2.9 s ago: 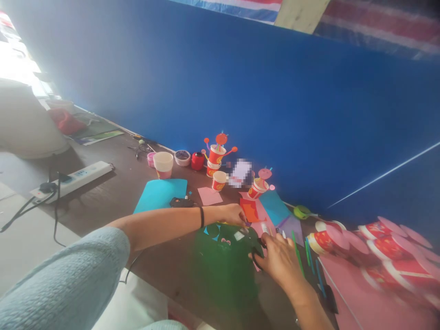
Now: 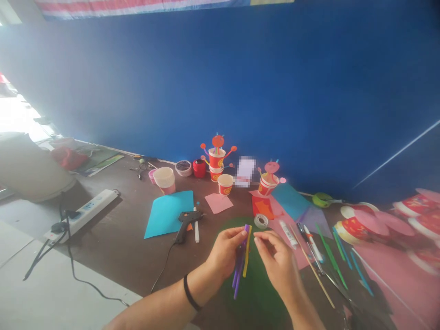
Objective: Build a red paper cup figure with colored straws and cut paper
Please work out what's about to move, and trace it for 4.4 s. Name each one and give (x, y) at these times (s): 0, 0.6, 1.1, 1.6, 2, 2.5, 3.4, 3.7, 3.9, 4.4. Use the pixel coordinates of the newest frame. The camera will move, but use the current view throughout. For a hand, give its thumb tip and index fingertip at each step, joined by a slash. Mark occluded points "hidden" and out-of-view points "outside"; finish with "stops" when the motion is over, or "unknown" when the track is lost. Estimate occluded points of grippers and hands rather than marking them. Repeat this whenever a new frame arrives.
purple and yellow straw bundle: (243, 255) (252, 264) (253, 258) (254, 257) (257, 261) (255, 256) (255, 259) (256, 259) (257, 259) (258, 265)
left hand: (248, 232)/(252, 232) (256, 246)/(259, 257) (258, 256)/(260, 260) (257, 258)/(253, 259) (252, 259)/(255, 257) (249, 253)/(251, 253) (251, 253)/(254, 255) (251, 252)/(254, 252) (251, 252)/(255, 255) (251, 255)/(255, 258)
right hand: (259, 238)/(255, 237) (258, 235)/(256, 243) (257, 231)/(255, 241) (251, 240)/(253, 247) (252, 240)/(256, 251) (254, 239)/(253, 248) (259, 239)/(256, 246) (259, 240)/(260, 249) stops

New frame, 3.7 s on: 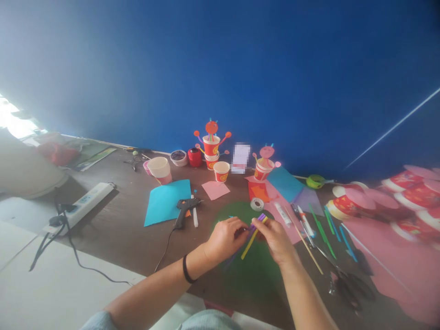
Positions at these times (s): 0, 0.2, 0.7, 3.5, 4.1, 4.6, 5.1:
purple and yellow straw bundle: (251, 237) (252, 237) (253, 243) (310, 227) (263, 212) (259, 223) (258, 226)
red paper cup: (221, 171) (221, 171) (221, 171) (240, 192) (243, 217) (239, 222) (237, 223)
left hand: (246, 232)/(249, 232) (246, 232)/(250, 234) (246, 234)/(251, 237) (241, 200)/(236, 179) (243, 232)/(245, 203) (243, 242)/(245, 209) (238, 243)/(239, 211)
right hand: (254, 220)/(255, 229) (252, 222)/(255, 230) (251, 223)/(253, 231) (334, 220)/(328, 217) (265, 216)/(260, 206) (259, 226)/(251, 215) (258, 227)/(254, 225)

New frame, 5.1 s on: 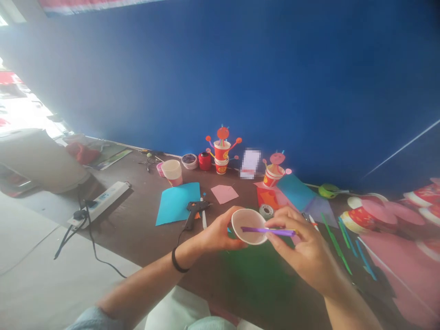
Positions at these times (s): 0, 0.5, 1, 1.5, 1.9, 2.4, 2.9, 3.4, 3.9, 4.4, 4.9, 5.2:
purple and yellow straw bundle: (270, 231) (256, 233) (244, 231) (241, 229) (239, 227) (236, 223) (262, 215) (264, 220) (255, 226) (244, 224) (234, 223) (234, 223)
red paper cup: (248, 227) (245, 230) (239, 230) (233, 221) (230, 220) (233, 224) (239, 222) (245, 229) (237, 228) (235, 235) (228, 223) (229, 224)
left hand: (249, 247)/(250, 215) (243, 247)/(244, 217) (245, 246)/(244, 219) (244, 237)/(241, 213) (240, 235)/(237, 211) (242, 237)/(237, 212) (245, 235)/(243, 212) (250, 245)/(248, 218) (239, 245)/(237, 217) (245, 252)/(243, 224) (235, 240)/(230, 212) (237, 240)/(231, 212)
right hand: (271, 232)/(267, 230) (270, 232)/(264, 236) (259, 233)/(253, 238) (249, 225)/(241, 228) (246, 221)/(237, 225) (251, 218)/(240, 222) (287, 218)/(281, 203) (268, 212)/(266, 211) (275, 223)/(268, 215) unknown

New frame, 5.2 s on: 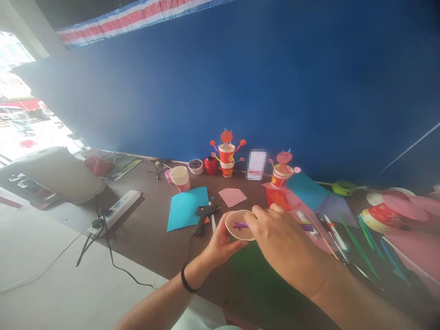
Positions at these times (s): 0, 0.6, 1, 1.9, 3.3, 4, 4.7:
purple and yellow straw bundle: (243, 225) (242, 230) (241, 233) (237, 224) (235, 228) (265, 227) (254, 228)
red paper cup: (239, 226) (239, 229) (238, 229) (235, 227) (235, 227) (247, 229) (247, 246)
left hand: (248, 243)/(240, 214) (252, 248)/(244, 216) (249, 249)/(242, 217) (247, 246)/(242, 217) (249, 250)/(241, 211) (242, 222)/(253, 218) (243, 229)/(254, 221)
right hand: (262, 225)/(253, 229) (254, 228)/(254, 235) (253, 229)/(253, 237) (253, 226)/(245, 230) (249, 226)/(245, 235) (269, 220)/(264, 229) (258, 222)/(253, 226)

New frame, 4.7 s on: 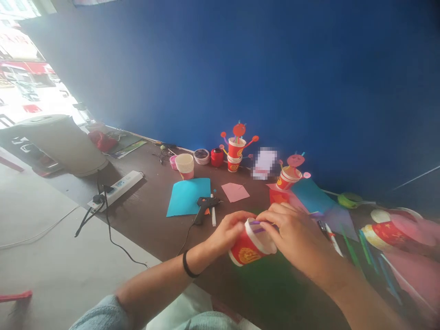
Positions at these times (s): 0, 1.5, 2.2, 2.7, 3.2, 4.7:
red paper cup: (250, 244) (249, 233) (259, 232) (264, 234) (273, 233) (269, 241)
left hand: (249, 226)/(258, 219) (254, 256)/(258, 222) (259, 235)/(266, 220) (270, 242)/(274, 226) (282, 246)/(280, 224) (288, 263)/(283, 230)
right hand: (264, 221)/(257, 224) (264, 228)/(257, 231) (270, 224)/(261, 228) (275, 229)/(265, 233) (276, 227)/(270, 229) (272, 234)/(273, 253)

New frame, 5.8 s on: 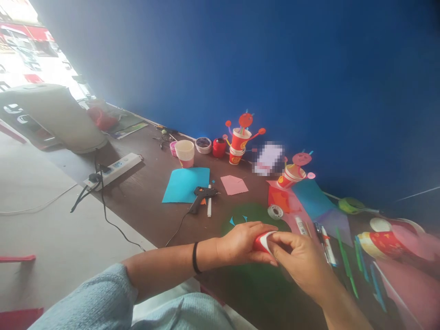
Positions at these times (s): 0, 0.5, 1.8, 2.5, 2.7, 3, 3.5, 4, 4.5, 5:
purple and yellow straw bundle: hidden hidden hidden (258, 230) (259, 231) (259, 229) (287, 227) (293, 233) (296, 241) (295, 248)
red paper cup: (265, 244) (261, 244) (261, 243) (263, 246) (266, 246) (263, 242) (261, 229) (263, 235) (268, 243) (265, 244)
left hand: (281, 273)/(280, 232) (279, 270)/(276, 234) (266, 248)/(271, 228) (264, 242)/(275, 226) (264, 240)/(277, 227) (263, 237)/(267, 227) (248, 215)/(254, 210) (250, 219)/(257, 215) (251, 228)/(261, 225) (247, 227)/(258, 225)
right hand: (267, 237)/(264, 253) (263, 239)/(262, 257) (267, 234)/(258, 237) (268, 231)/(265, 235) (270, 230)/(269, 232) (270, 228)/(267, 228) unknown

